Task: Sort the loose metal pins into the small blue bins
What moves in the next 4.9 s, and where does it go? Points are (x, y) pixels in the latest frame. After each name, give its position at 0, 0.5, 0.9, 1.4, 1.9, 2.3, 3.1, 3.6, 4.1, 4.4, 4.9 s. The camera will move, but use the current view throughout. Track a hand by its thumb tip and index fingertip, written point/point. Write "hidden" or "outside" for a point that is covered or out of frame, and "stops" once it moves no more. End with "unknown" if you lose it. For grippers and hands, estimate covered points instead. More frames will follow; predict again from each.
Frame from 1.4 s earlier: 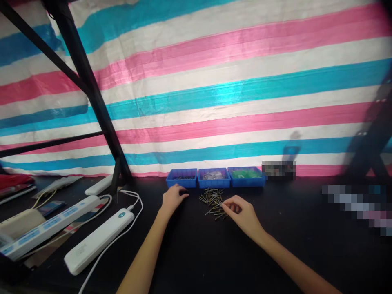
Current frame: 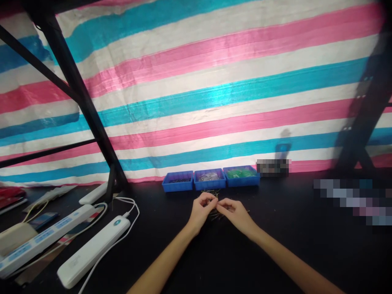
bunch of loose metal pins: (214, 206) (218, 205) (212, 203) (210, 198) (211, 197) (212, 196) (212, 197) (217, 200) (217, 204) (211, 205) (211, 205)
left hand: (217, 200)/(217, 202) (218, 204)/(217, 203) (190, 175)/(182, 167) (221, 206)/(221, 209) (221, 205)/(221, 211) (221, 206)/(221, 210) (227, 205)/(228, 202) (222, 199)/(224, 198) (220, 198)/(221, 200) (205, 189)/(205, 188) (182, 176)/(179, 173)
right hand: (218, 206)/(215, 208) (223, 199)/(221, 200) (226, 202)/(223, 197) (224, 213)/(222, 203) (223, 211)/(222, 209) (224, 209)/(224, 210) (227, 197)/(225, 197) (227, 195)/(225, 196) (222, 203)/(220, 206) (226, 198)/(223, 199) (222, 208)/(217, 204)

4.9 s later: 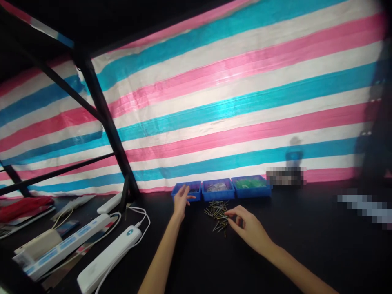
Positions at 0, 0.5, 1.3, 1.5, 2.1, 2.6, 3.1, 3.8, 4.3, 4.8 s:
bunch of loose metal pins: (217, 215) (222, 211) (222, 207) (221, 207) (222, 208) (222, 209) (222, 208) (224, 206) (226, 209) (223, 208)
left hand: (190, 187)/(187, 184) (231, 229)/(223, 227) (230, 224)/(232, 223) (229, 222)/(233, 222) (229, 222)/(227, 223) (229, 222)/(229, 222) (227, 215)/(225, 216) (229, 213)/(229, 213) stops
right hand: (231, 220)/(226, 216) (232, 229)/(229, 215) (235, 225)/(230, 219) (235, 225)/(229, 219) (235, 226)/(229, 219) (235, 226)/(229, 217) (235, 226)/(229, 215) (234, 218)/(233, 223) (236, 216)/(231, 208) (233, 216)/(230, 215)

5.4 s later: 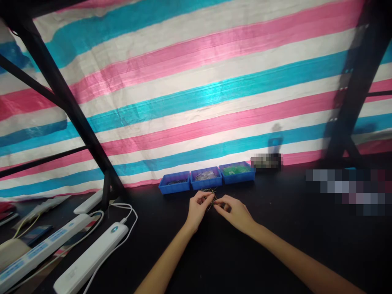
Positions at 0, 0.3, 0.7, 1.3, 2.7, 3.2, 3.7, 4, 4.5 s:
left hand: (214, 197)/(214, 195) (216, 198)/(217, 197) (216, 198)/(217, 198) (216, 198)/(216, 197) (178, 183)/(177, 179) (200, 193)/(198, 184) (217, 209)/(220, 207) (216, 209)/(218, 208) (217, 208)/(215, 207)
right hand: (217, 206)/(215, 206) (216, 206)/(214, 206) (215, 205)/(212, 207) (219, 197)/(217, 200) (220, 197)/(216, 198) (221, 207)/(220, 193) (222, 210)/(218, 205) (221, 210)/(218, 207) (221, 210)/(216, 208)

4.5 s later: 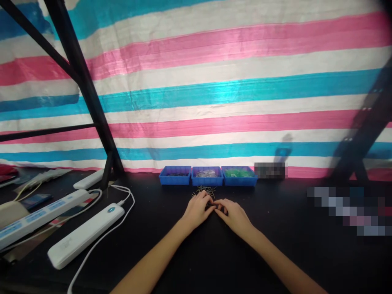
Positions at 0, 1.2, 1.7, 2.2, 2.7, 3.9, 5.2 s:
left hand: (215, 207)/(213, 205) (217, 205)/(218, 204) (217, 205)/(216, 206) (215, 208)/(214, 208) (217, 215)/(215, 212) (217, 202)/(216, 196) (217, 203)/(218, 203)
right hand: (218, 210)/(214, 206) (219, 199)/(218, 197) (220, 206)/(214, 203) (219, 210)/(215, 202) (217, 210)/(213, 203) (220, 202)/(216, 200) (220, 199)/(217, 199)

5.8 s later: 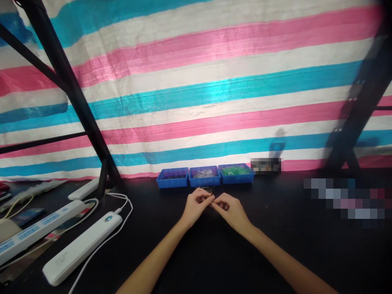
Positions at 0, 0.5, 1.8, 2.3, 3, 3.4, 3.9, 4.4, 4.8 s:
left hand: (214, 198)/(213, 199) (216, 199)/(215, 199) (191, 181)/(192, 181) (187, 174)/(187, 175) (182, 175)/(179, 177) (183, 175)/(180, 178) (183, 177)/(178, 172) (210, 198)/(207, 197) (211, 199)/(210, 200)
right hand: (215, 203)/(215, 207) (215, 203)/(213, 206) (218, 200)/(212, 197) (218, 201)/(212, 199) (219, 200)/(213, 199) (219, 200)/(213, 199) (218, 202)/(216, 191) (217, 209)/(213, 201) (217, 209)/(212, 203)

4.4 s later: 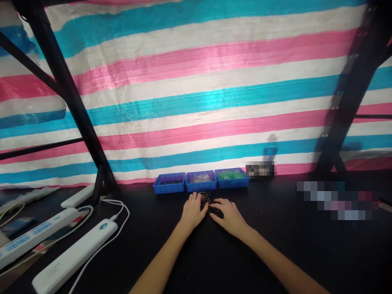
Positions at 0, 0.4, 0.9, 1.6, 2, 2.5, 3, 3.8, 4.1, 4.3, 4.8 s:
left hand: (207, 202)/(204, 202) (208, 204)/(206, 205) (205, 210)/(209, 206) (208, 201)/(210, 198) (211, 200)/(211, 195) (213, 201)/(213, 199) (211, 199)/(212, 198) (211, 198)/(211, 197) (209, 197)/(210, 197) (210, 197)/(211, 198) (216, 203)/(217, 204)
right hand: (213, 214)/(209, 206) (213, 214)/(208, 208) (214, 215)/(209, 206) (215, 206)/(211, 203) (216, 202)/(212, 201) (212, 208)/(209, 210) (210, 208)/(208, 209) (214, 203)/(211, 203) (215, 199)/(213, 200) stops

